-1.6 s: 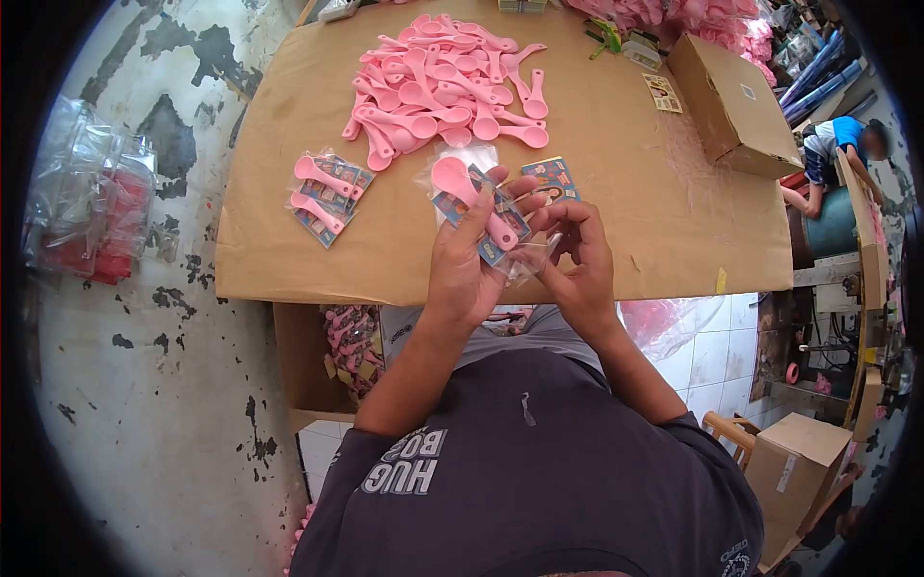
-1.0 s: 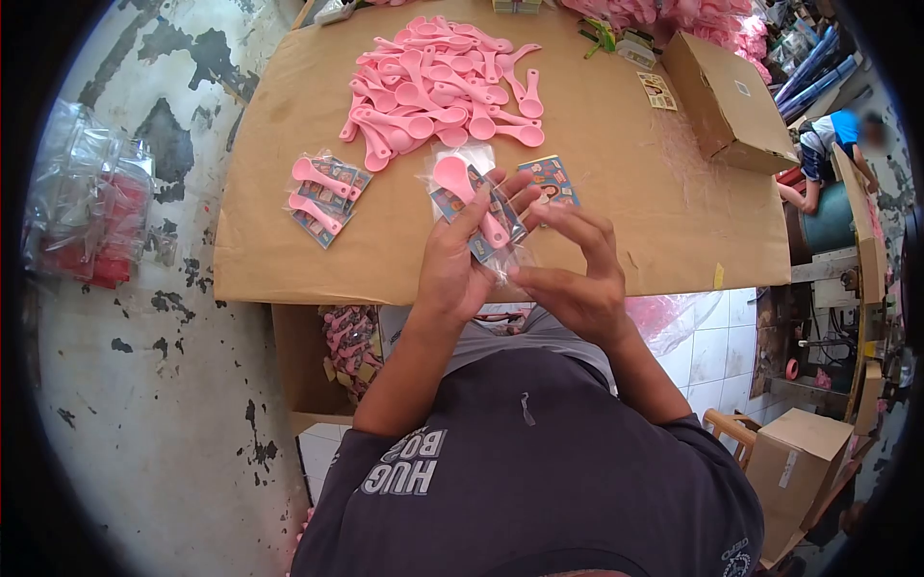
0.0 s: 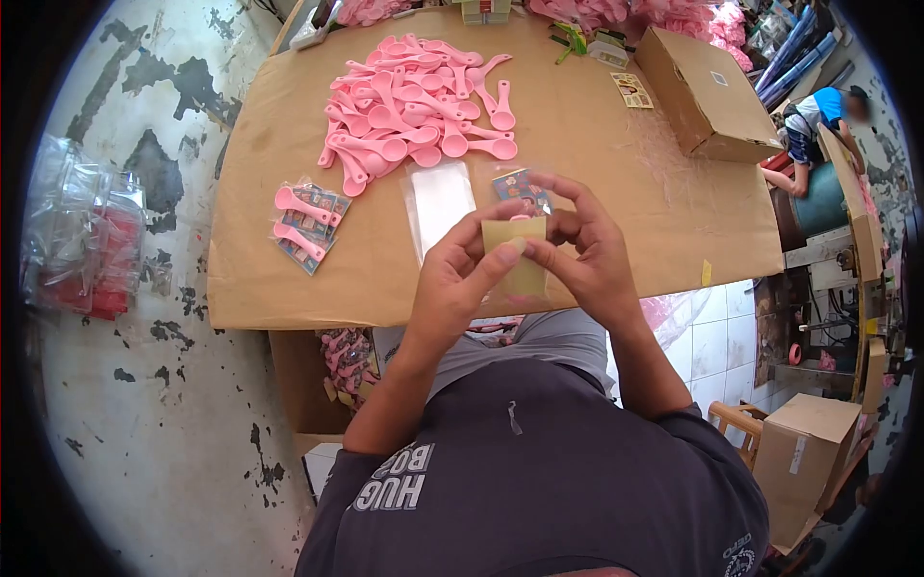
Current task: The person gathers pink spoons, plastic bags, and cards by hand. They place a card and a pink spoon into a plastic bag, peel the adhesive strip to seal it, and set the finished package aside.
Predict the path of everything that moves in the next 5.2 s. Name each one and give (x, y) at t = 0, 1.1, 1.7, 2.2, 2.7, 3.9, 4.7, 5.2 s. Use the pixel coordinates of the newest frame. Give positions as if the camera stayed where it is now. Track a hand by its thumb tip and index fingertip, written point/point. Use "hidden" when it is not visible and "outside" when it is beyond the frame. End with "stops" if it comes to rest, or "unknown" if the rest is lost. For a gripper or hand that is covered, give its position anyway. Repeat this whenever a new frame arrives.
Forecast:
clear packet with pink spoon and card: (514, 257) (521, 284) (495, 277) (516, 269) (513, 277) (305, 212) stops
clear plastic bag: hidden hidden hidden hidden hidden (440, 237) (455, 266) (394, 243)
left hand: (503, 234)/(513, 201) (531, 272)/(519, 208) (493, 243)/(496, 226) (494, 244)/(501, 222) (475, 256)/(482, 243) (292, 237)/(292, 205) (445, 247)/(455, 239) (390, 242)/(391, 221)
right hand: (528, 238)/(535, 179) (547, 217)/(550, 201) (581, 228)/(574, 219) (544, 238)/(537, 228) (548, 237)/(539, 241) (480, 265)/(480, 240) (485, 291)/(480, 274) (587, 202)/(568, 181)

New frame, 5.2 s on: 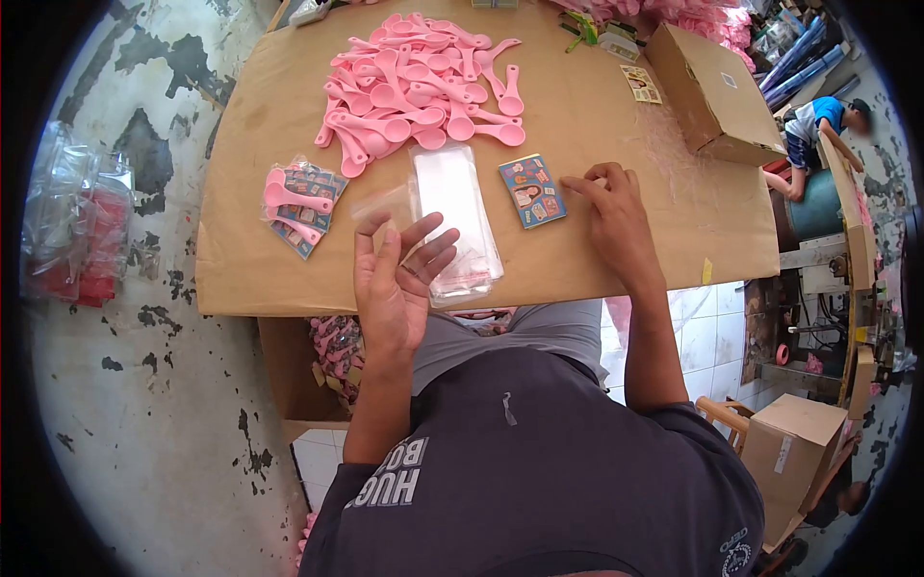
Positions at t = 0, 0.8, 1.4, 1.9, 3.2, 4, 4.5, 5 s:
clear plastic bag: (397, 228) (408, 224) (421, 216) (444, 212) (473, 222) (490, 247) (469, 240) (403, 219)
blue picture card: (533, 190) (535, 189) (547, 185) (520, 215) (472, 218) (493, 248) (462, 238) (406, 219)
left hand: (393, 227)/(395, 204) (407, 216)/(402, 184) (412, 196)/(420, 172) (455, 193)/(449, 162) (488, 217)/(476, 175) (469, 206)/(434, 146) (477, 214)/(470, 162) (390, 182)/(403, 159)
right hand: (595, 194)/(578, 172) (539, 194)/(568, 187) (575, 182)/(566, 184) (539, 225)/(532, 221) (532, 236)/(519, 225) (524, 249)/(521, 247) (499, 251)/(511, 252) (524, 251)/(521, 243)

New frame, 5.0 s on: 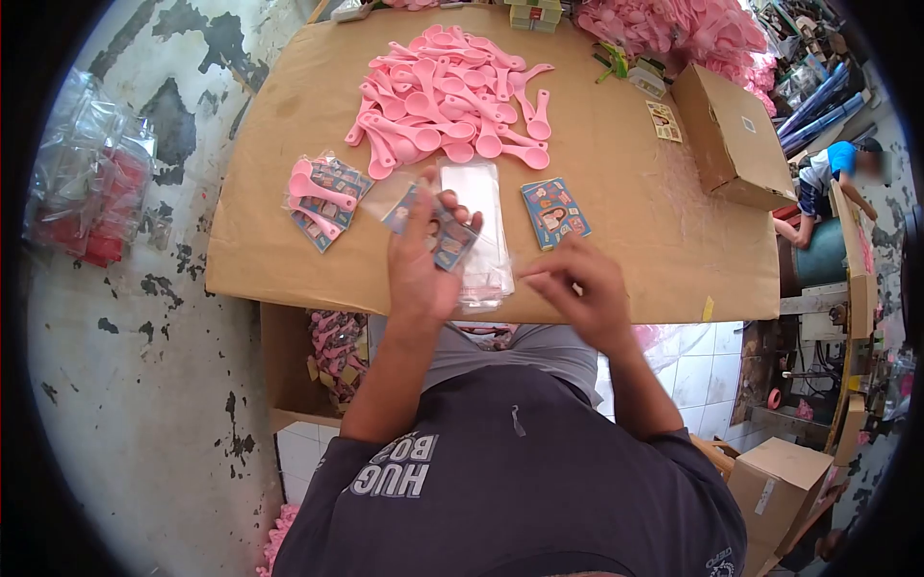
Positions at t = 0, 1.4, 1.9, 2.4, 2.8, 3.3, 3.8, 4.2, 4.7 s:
clear plastic bag: (427, 226) (417, 198) (485, 221) (480, 228) (490, 242) (547, 239) (514, 257) (534, 271) (523, 282)
blue picture card: (430, 226) (417, 198) (485, 221) (480, 228) (479, 226) (551, 237) (513, 264) (533, 280) (522, 286)
pink plastic spoon: (540, 118) (516, 243) (474, 213) (467, 212) (465, 212) (583, 211) hidden hidden hidden
left hand: (420, 189)/(434, 168) (371, 172)/(401, 132) (467, 184)/(491, 157) (479, 189)/(504, 170) (462, 178)/(505, 166) (468, 194)/(506, 178) (519, 235)/(507, 184) (539, 259)/(533, 195) (529, 261)/(525, 217)
right hand: (539, 271)/(538, 262) (552, 261)/(545, 251) (527, 253)/(544, 243) (518, 256)/(547, 218) (566, 256)/(568, 229) (567, 244)/(573, 202) (557, 219)/(572, 185) (562, 211)/(566, 187) (641, 183)/(646, 174)

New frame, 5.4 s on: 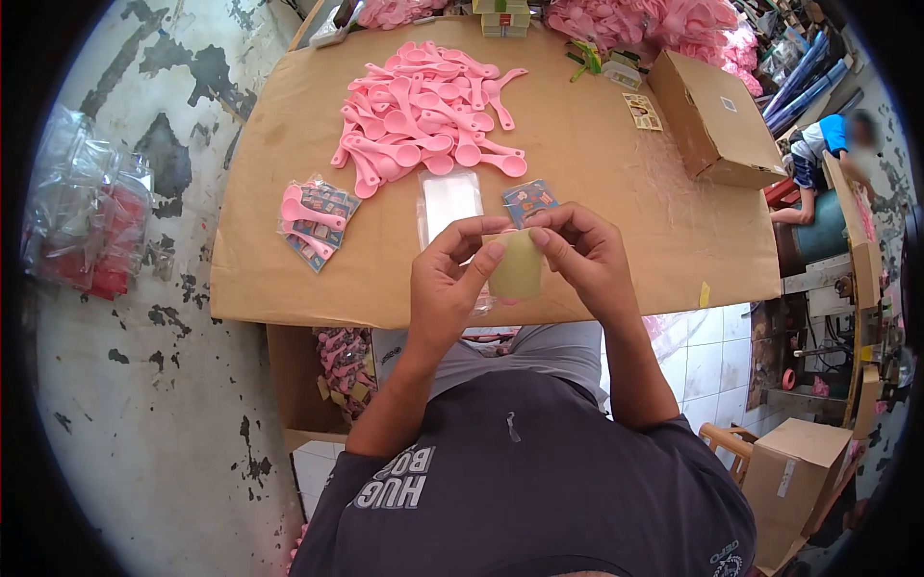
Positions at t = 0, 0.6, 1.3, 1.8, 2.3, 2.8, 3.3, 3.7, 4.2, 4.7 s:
clear plastic bag: (514, 264) (521, 280) (527, 272) (412, 227) (319, 183) (318, 174) stops
blue picture card: (514, 265) (521, 281) (526, 272) (413, 227) (322, 185) (321, 177) stops
pink plastic spoon: hidden hidden hidden (408, 228) (316, 176) stops
blue picture card: (531, 205) (531, 205) (531, 205) (531, 205) (534, 214) (567, 198) (535, 224) (490, 253) (498, 240) (502, 245)
clear plastic bag: hidden hidden hidden (455, 246) (455, 246) (455, 246) (402, 214) (400, 216) (402, 217) (422, 214)
left hand: (499, 241)/(502, 218) (485, 256)/(490, 244) (497, 249)/(482, 206) (400, 240)/(400, 210) (338, 214)/(334, 185) (414, 235)/(397, 241) (415, 236)/(406, 244) (400, 222)/(396, 214) (420, 224)/(416, 212) (439, 221)/(422, 208)
right hand: (540, 232)/(534, 225) (555, 236)/(543, 239) (549, 240)/(552, 198) (531, 241)/(539, 207) (545, 216)/(569, 204) (580, 194)/(583, 196) (551, 221)/(546, 227) (507, 254)/(506, 251) (512, 251)/(510, 245) (520, 254)/(516, 248)

